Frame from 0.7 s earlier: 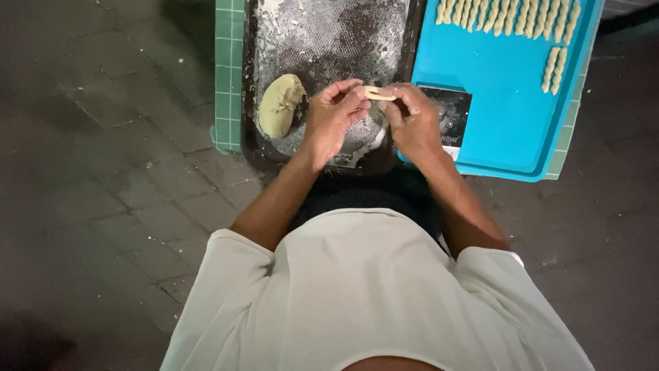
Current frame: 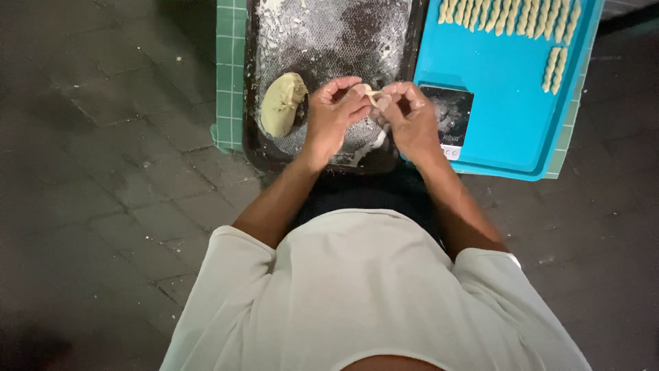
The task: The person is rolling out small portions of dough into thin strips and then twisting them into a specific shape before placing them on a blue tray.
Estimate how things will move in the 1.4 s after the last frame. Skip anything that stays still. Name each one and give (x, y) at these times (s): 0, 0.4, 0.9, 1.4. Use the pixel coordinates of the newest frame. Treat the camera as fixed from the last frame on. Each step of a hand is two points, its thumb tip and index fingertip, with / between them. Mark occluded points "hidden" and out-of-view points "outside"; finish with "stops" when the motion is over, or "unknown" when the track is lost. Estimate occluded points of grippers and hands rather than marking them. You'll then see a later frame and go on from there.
small dough strip: (373, 95) (380, 97) (389, 90) (401, 90)
left hand: (364, 91)/(362, 79) (368, 89)/(365, 79) (375, 83)/(372, 74) (388, 84)/(386, 75)
right hand: (380, 99)/(383, 92) (384, 106)/(385, 97) (391, 99)/(396, 91) (414, 97)/(417, 83)

